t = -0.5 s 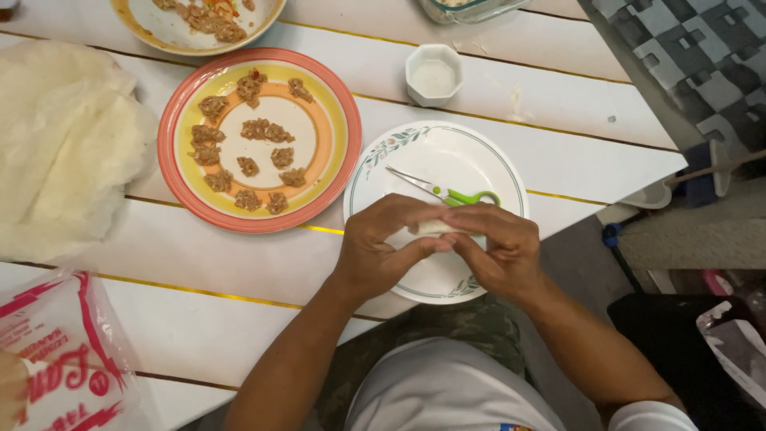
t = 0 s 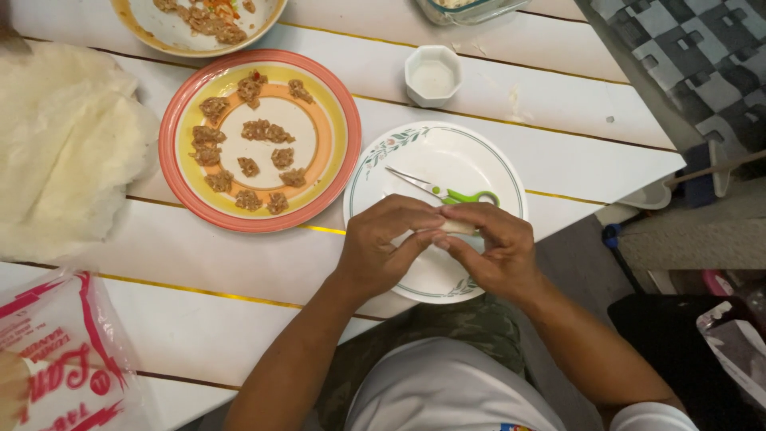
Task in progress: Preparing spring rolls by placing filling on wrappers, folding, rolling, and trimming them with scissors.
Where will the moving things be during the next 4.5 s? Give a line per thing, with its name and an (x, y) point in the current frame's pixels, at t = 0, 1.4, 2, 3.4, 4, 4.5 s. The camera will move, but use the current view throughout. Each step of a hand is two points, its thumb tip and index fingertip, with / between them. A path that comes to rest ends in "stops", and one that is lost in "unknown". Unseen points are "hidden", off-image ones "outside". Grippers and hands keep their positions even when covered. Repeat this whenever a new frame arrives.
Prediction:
left hand: (439, 232)/(444, 220) (446, 239)/(443, 201) (448, 239)/(450, 214) (444, 234)/(447, 212) (449, 241)/(455, 223) (444, 236)/(449, 224)
right hand: (439, 237)/(443, 211) (444, 245)/(448, 226) (454, 233)/(453, 216) (450, 238)/(463, 200) (453, 240)/(461, 217) (441, 243)/(446, 227)

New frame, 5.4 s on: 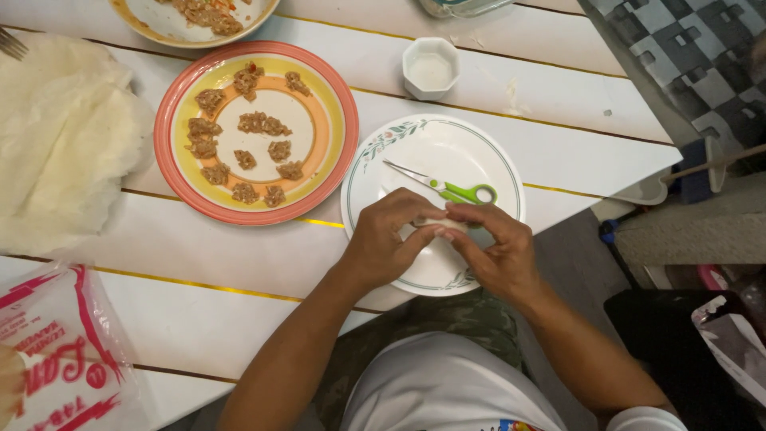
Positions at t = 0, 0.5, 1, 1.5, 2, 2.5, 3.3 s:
left hand: (442, 226)/(447, 214) (432, 221)/(428, 199) (428, 214)/(424, 192) (436, 225)/(434, 205) (438, 233)/(436, 211) (434, 241)/(421, 177) (441, 226)/(443, 209)
right hand: (445, 230)/(446, 209) (443, 230)/(438, 210) (438, 221)/(436, 200) (453, 231)/(442, 218) (455, 217)/(430, 221) (454, 225)/(461, 203) (446, 222)/(446, 211)

